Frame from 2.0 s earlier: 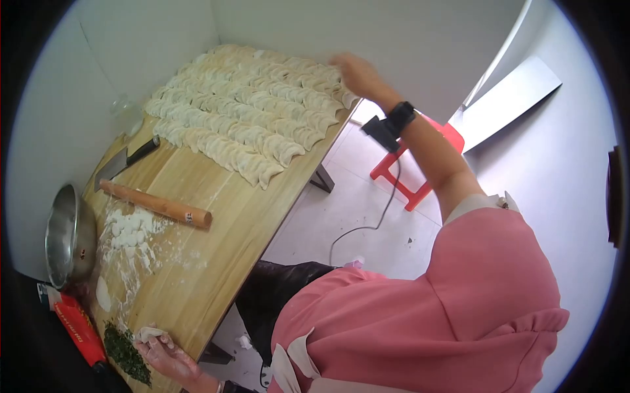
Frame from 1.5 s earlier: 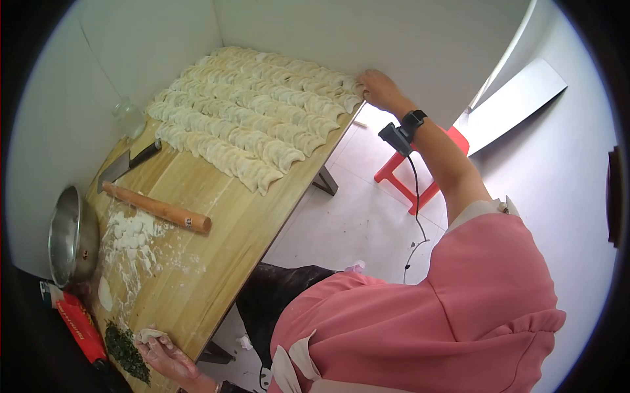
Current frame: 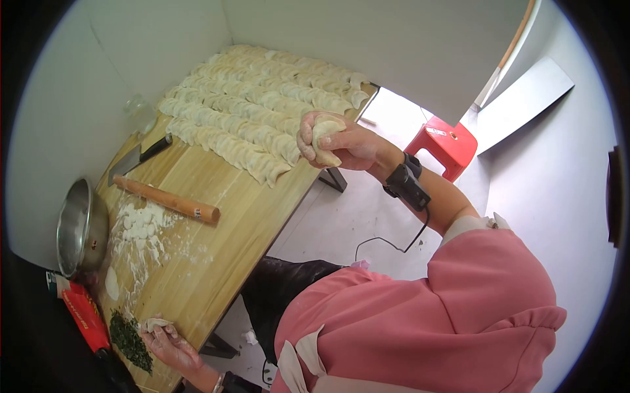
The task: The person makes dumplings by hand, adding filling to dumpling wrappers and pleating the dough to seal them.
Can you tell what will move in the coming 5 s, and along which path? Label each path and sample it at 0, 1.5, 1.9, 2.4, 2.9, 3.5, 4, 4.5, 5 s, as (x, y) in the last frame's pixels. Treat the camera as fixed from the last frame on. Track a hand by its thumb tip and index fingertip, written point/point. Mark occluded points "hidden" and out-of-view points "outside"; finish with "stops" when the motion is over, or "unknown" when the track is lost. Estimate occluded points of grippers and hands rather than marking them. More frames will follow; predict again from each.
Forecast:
white dumpling: (156, 324) (156, 324) (154, 324) (156, 324) (156, 324) (157, 324) (156, 319) (156, 319) (162, 313)
white dumpling: (326, 140) (364, 83) (368, 85) (368, 85) (368, 85) (368, 85) hidden hidden hidden
white dumpling: (358, 80) hidden (362, 70) (354, 52) (334, 47) (354, 68) hidden hidden hidden
left hand: (154, 326)/(150, 321) (155, 325)/(149, 319) (155, 325)/(149, 318) (154, 326)/(149, 319) (154, 326)/(150, 321) (154, 324)/(149, 318) (155, 319)/(145, 312) (158, 317)/(152, 313) (166, 315)/(153, 312)
right hand: (324, 140)/(309, 136) (360, 75)/(355, 72) (362, 67)/(361, 65) (350, 54)/(345, 51) (340, 39)/(342, 43) (359, 68)/(358, 66) (285, 64)/(279, 60) (161, 317)/(147, 311) (158, 306)/(156, 303)

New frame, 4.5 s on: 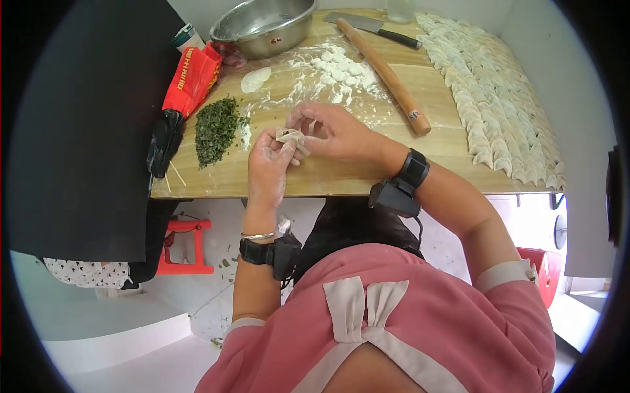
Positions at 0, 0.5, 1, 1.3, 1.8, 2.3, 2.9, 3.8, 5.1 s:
white dumpling: (291, 139) (301, 140) (306, 142) (307, 144) (306, 144) (308, 145) (304, 140) (305, 150) (306, 150)
left hand: (293, 139)/(290, 130) (300, 146)/(292, 132) (301, 145)/(295, 133) (299, 145)/(294, 138) (297, 144)/(292, 135) (294, 141)/(292, 134) (284, 141)/(283, 139) (294, 148)/(290, 163) (291, 144)/(301, 159)
right hand: (304, 143)/(294, 125) (308, 133)/(307, 129) (309, 132)/(309, 128) (308, 136)/(305, 131) (307, 136)/(308, 131) (306, 136)/(308, 132) (303, 140)/(302, 134) (308, 155)/(304, 148) (302, 146)/(299, 150)

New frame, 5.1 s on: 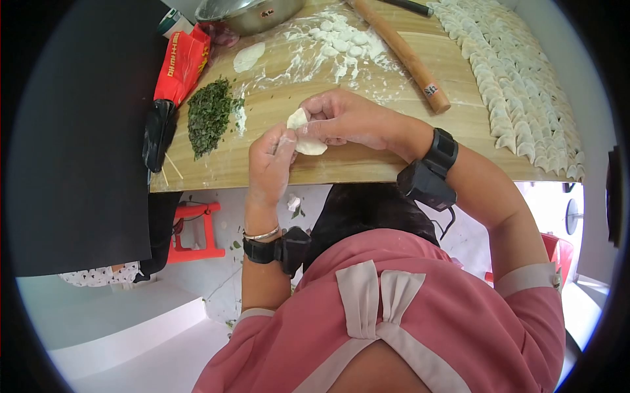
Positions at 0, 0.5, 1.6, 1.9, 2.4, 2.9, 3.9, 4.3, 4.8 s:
white dumpling: (305, 135) (304, 118) (515, 156) (513, 155) stops
left hand: (288, 129)/(301, 145) (292, 132)/(297, 132) (284, 141)/(284, 148) (268, 137)/(265, 147) (249, 132)/(247, 145) (250, 137)/(248, 146) (225, 127)/(235, 126) (221, 127)/(229, 125) (213, 134)/(221, 125)
right hand: (299, 132)/(297, 136) (301, 133)/(296, 116) (518, 160)/(523, 142) (455, 93)/(455, 69) (255, 46)/(265, 41) (255, 48)/(255, 43) (231, 103)/(230, 104) (239, 101)/(239, 102) (240, 99)/(242, 104)

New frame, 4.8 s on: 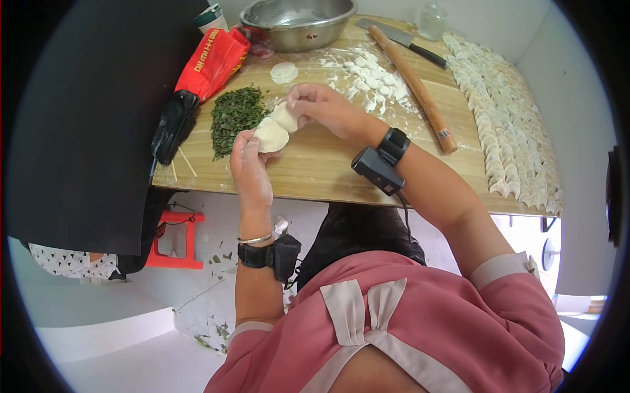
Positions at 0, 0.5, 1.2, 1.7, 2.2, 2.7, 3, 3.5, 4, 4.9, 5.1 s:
round dumpling wrapper: (270, 137) (240, 148) (229, 168) (235, 158) (313, 128) (343, 129) (326, 138) (249, 176) (281, 147) (353, 125) (364, 129)
round dumpling wrapper: (285, 117) (292, 106) (300, 94) stops
pinch of chopped green filling: hidden hidden hidden (256, 108) (311, 124) (344, 127) (326, 137) (248, 175) (281, 144) (354, 122) (364, 128)
left hand: (253, 137)/(261, 130) (236, 150)/(236, 141) (222, 173)/(220, 160) (216, 164)/(227, 150) (298, 118)/(310, 112) (328, 117)/(346, 116) (311, 131)/(329, 127) (229, 176)/(246, 165) (262, 143)/(282, 134) (338, 111)/(356, 112) (350, 114)/(368, 115)
right hand: (289, 110)/(288, 115) (288, 100)/(292, 96) (253, 127)/(260, 119) (255, 109)/(256, 107) (320, 123)/(315, 114) (367, 99)/(353, 106) (364, 99)/(353, 102) (266, 127)/(274, 117) (289, 115)/(287, 113) (378, 125)/(378, 119) (372, 122)/(373, 116)

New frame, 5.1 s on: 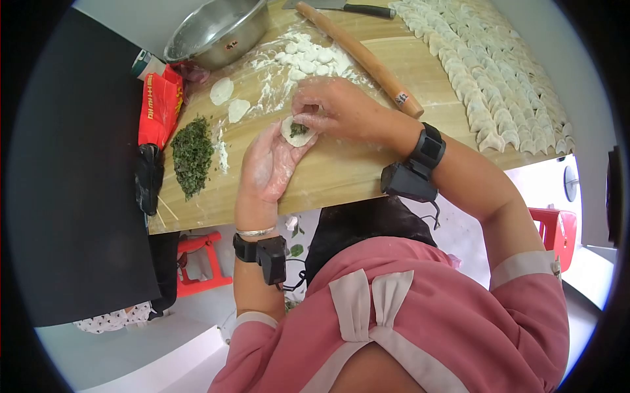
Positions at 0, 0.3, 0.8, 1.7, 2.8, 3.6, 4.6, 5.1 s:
round dumpling wrapper: (297, 131) (299, 132) (292, 130) (291, 133) (288, 139) (290, 142) (287, 137) (287, 136)
left hand: (277, 121)/(299, 113) (292, 124)/(302, 112) (272, 120)/(295, 114) (302, 133)/(301, 120) (292, 140)/(288, 126) (296, 144)/(296, 131) (295, 142)/(291, 130) (295, 140)/(289, 131)
right hand: (303, 120)/(303, 112) (304, 119)/(305, 110) (303, 119)/(304, 115) (304, 124)/(309, 119) (308, 142)/(320, 132) (306, 145)/(312, 128) (301, 130)/(298, 124) (298, 129)/(295, 123)

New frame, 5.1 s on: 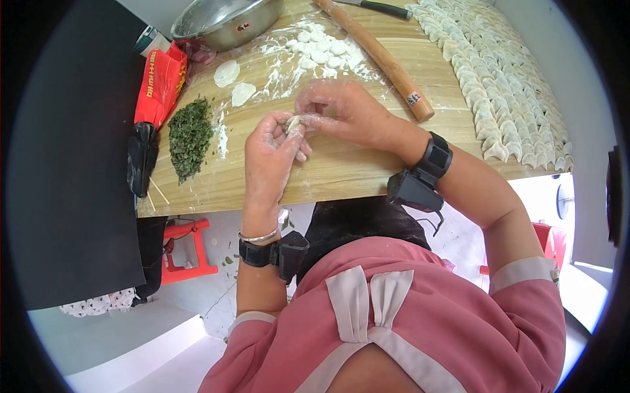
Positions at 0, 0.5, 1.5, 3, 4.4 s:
round dumpling wrapper: (294, 124) (301, 113) (307, 113) (317, 120) (332, 63)
left hand: (302, 128)/(297, 119) (296, 125)/(284, 112) (302, 131)/(292, 139) (304, 130)/(298, 134) (308, 87)/(298, 86)
right hand: (308, 117)/(305, 110) (307, 107)/(308, 104) (312, 123)/(305, 104) (314, 135)/(305, 120) (332, 75)/(323, 67)

